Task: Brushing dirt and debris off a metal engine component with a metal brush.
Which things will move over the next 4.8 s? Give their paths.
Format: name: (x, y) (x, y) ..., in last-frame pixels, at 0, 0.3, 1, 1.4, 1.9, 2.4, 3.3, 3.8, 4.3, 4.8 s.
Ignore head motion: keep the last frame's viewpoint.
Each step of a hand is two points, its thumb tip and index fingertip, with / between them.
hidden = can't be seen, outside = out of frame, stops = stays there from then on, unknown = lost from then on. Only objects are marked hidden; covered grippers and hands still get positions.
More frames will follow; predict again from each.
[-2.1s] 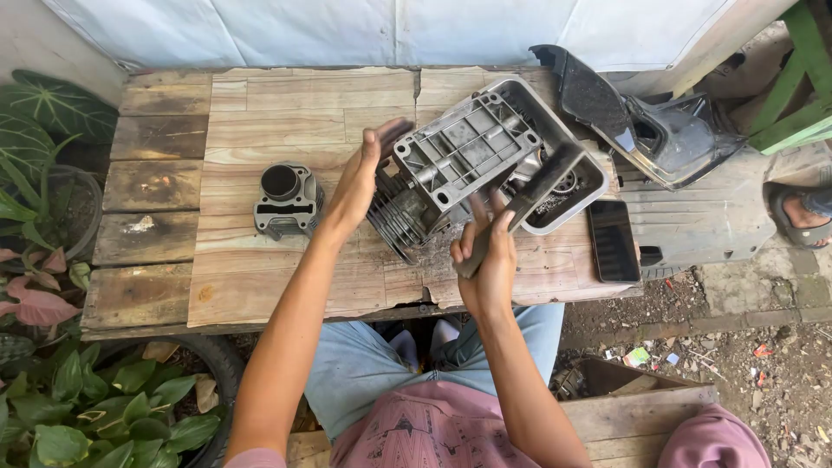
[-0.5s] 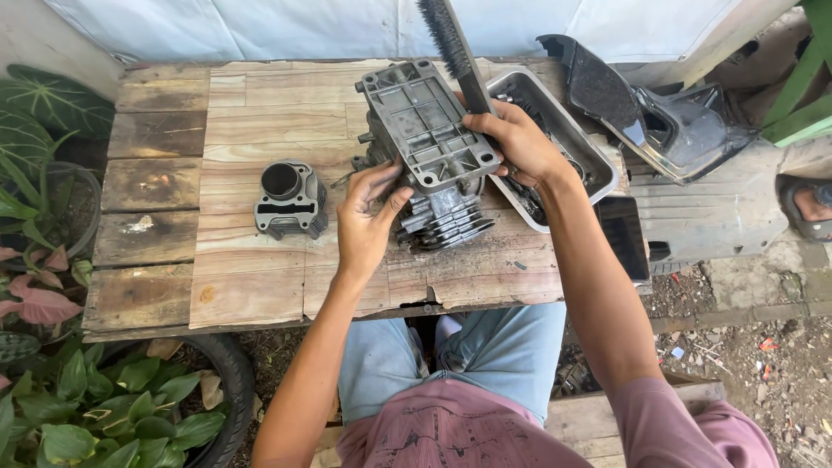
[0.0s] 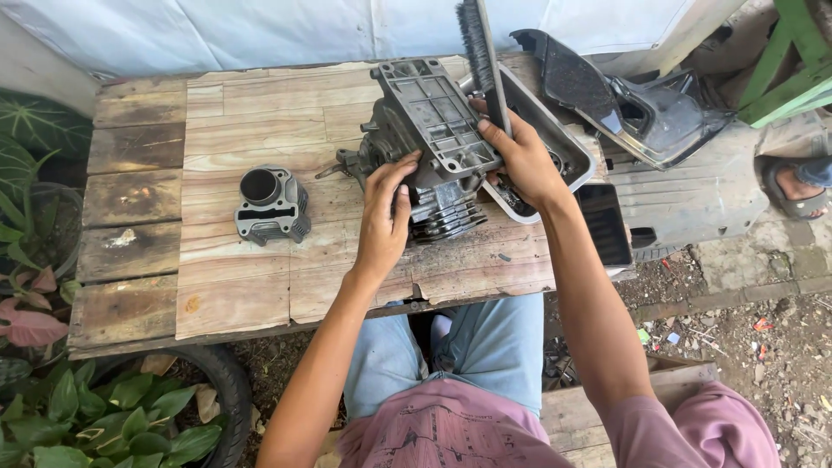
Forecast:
grey finned engine crankcase: (429, 143) (434, 147) (421, 141) (424, 137) (422, 136) (412, 139) (416, 140) (408, 137) (409, 139) (409, 144)
long-handled wire brush: (489, 75) (498, 80) (467, 80) (459, 76) (465, 80) (457, 82) (514, 140) (452, 274) (459, 278) (461, 289)
left hand: (407, 185)/(417, 159) (388, 200)/(387, 174) (392, 216)/(394, 202) (397, 218)/(401, 206) (397, 225)/(396, 217) (387, 217)/(385, 204) (399, 191)/(375, 164) (384, 193)/(371, 160) (387, 194)/(376, 160) (385, 200)/(377, 160)
right hand: (480, 121)/(474, 104) (484, 135)/(482, 113) (457, 123)/(456, 121) (466, 121)/(459, 121) (464, 126)/(457, 117) (455, 122)/(444, 116) (506, 179)/(504, 157) (449, 325)/(465, 274) (458, 323)/(473, 285) (458, 333)/(474, 292)

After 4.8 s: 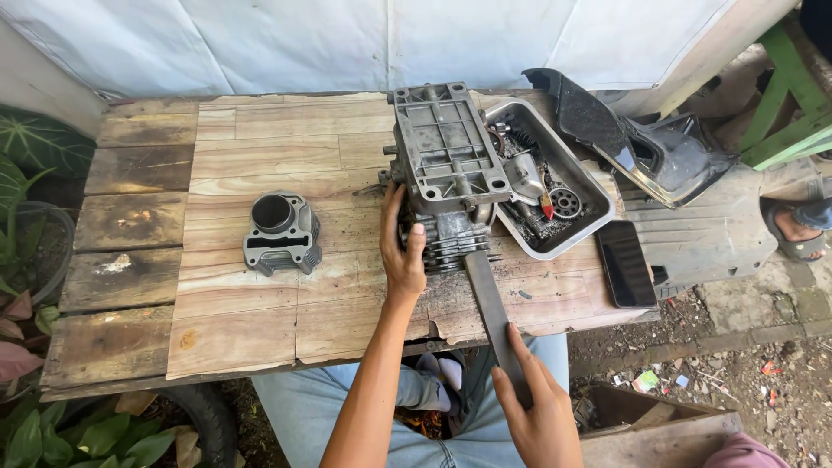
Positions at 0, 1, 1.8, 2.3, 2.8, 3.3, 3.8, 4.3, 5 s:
long-handled wire brush: (497, 328) (492, 313) (478, 302) (505, 300) (495, 316) (479, 309) (469, 315) (475, 309) (494, 300)
right hand: (495, 377)/(510, 331) (498, 364)/(510, 319) (487, 359)/(497, 305) (501, 346)/(521, 295) (484, 346)/(510, 294) (475, 346)/(495, 287) (459, 358)/(486, 300) (465, 353)/(489, 293) (489, 324)/(480, 333)

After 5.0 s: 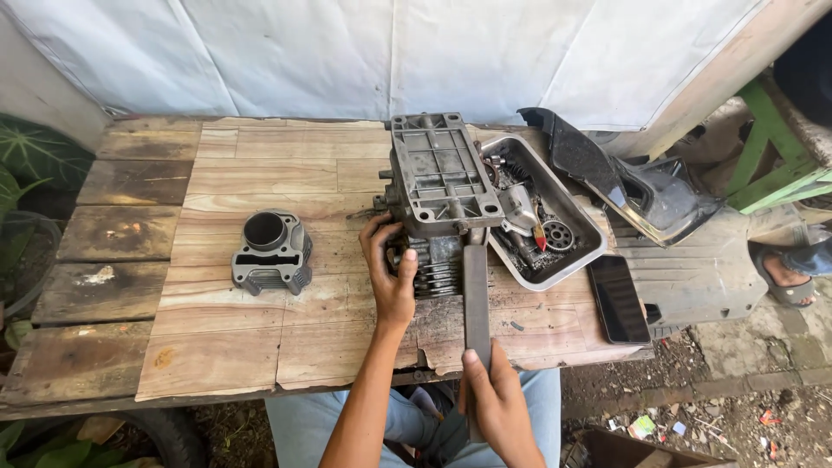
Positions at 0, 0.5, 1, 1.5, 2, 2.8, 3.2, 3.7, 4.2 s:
long-handled wire brush: (477, 331) (462, 345) (457, 350) (464, 345) (468, 340) (466, 350) (474, 343) (472, 338) (480, 341)
left hand: (412, 253)/(403, 229) (412, 254)/(403, 227) (410, 251)/(401, 227) (408, 254)/(399, 229) (409, 254)/(398, 228) (408, 253)/(399, 227) (414, 251)/(385, 200) (406, 230)/(388, 179) (398, 226)/(391, 180)
right hand: (471, 356)/(462, 364) (456, 364)/(440, 376) (458, 370)/(439, 376) (465, 358)/(442, 362) (465, 353)/(445, 359) (467, 374)/(445, 375) (473, 358)/(450, 360) (474, 351)/(448, 354) (482, 353)/(463, 363)

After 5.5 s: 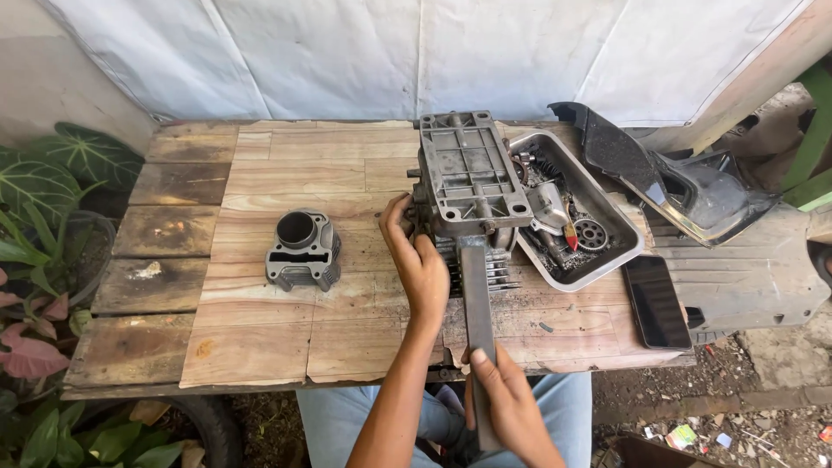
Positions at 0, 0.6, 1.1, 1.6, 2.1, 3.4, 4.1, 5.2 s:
long-handled wire brush: (480, 338) (481, 331) (482, 333) (480, 359) (479, 344) (479, 335) (483, 349) (505, 332)
left hand: (425, 246)/(410, 195) (425, 244)/(418, 198) (424, 243)/(422, 207) (423, 241)/(422, 208) (422, 241)/(421, 207) (422, 243)/(422, 211) (421, 243)/(420, 209) (425, 241)/(410, 213)
right hand: (480, 355)/(463, 365) (487, 347)/(473, 365) (485, 348)/(468, 363) (483, 381)/(468, 398) (481, 361)/(465, 374) (482, 348)/(467, 364) (485, 366)/(466, 379) (508, 345)/(482, 342)

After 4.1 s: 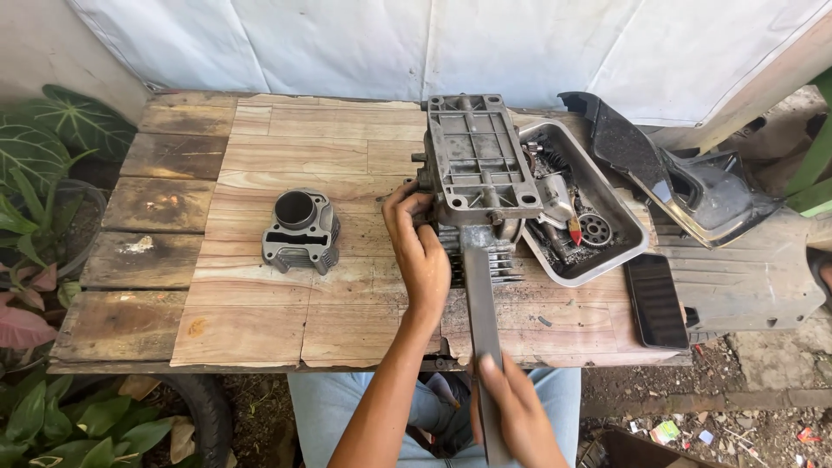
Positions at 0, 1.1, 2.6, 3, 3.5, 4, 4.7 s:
long-handled wire brush: (485, 344) (510, 329) (511, 342) (530, 342) (547, 305) (549, 266) (543, 278)
left hand: (427, 234)/(428, 199) (431, 232)/(417, 201) (434, 228)/(439, 203) (433, 230)/(439, 210) (432, 232)/(438, 209) (434, 229)/(434, 207) (437, 257)/(437, 229)
right hand: (487, 362)/(467, 374) (512, 342)/(484, 337) (518, 355)/(495, 365) (533, 354)/(506, 362) (527, 331)/(519, 326) (505, 284)/(523, 278) (508, 294)/(522, 294)

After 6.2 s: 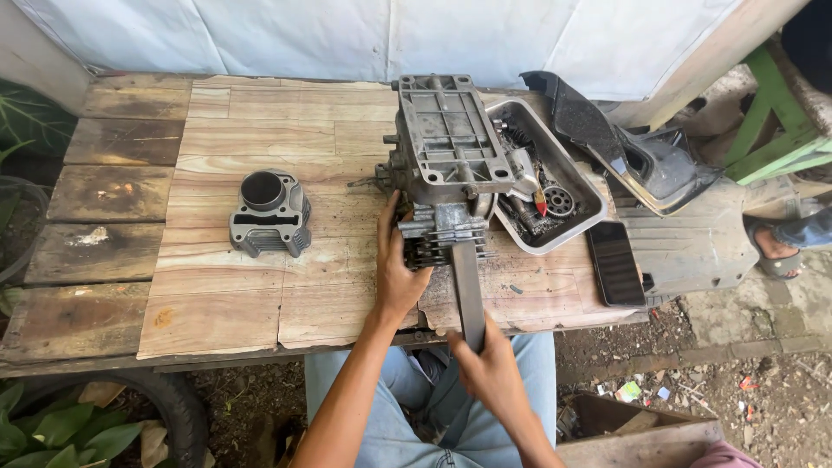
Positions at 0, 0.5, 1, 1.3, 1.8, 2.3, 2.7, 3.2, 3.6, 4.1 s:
long-handled wire brush: (471, 312) (477, 300) (471, 282) (473, 305) (485, 301) (459, 315) (454, 317) (458, 324) (449, 299) (444, 299)
right hand: (449, 338)/(455, 333) (456, 316)/(462, 326) (451, 301)/(459, 295) (458, 330)/(460, 318) (459, 325)/(468, 327) (433, 336)/(446, 335) (427, 344)/(442, 342) (433, 363)/(458, 338) (429, 331)/(459, 327) (422, 334)/(446, 327)

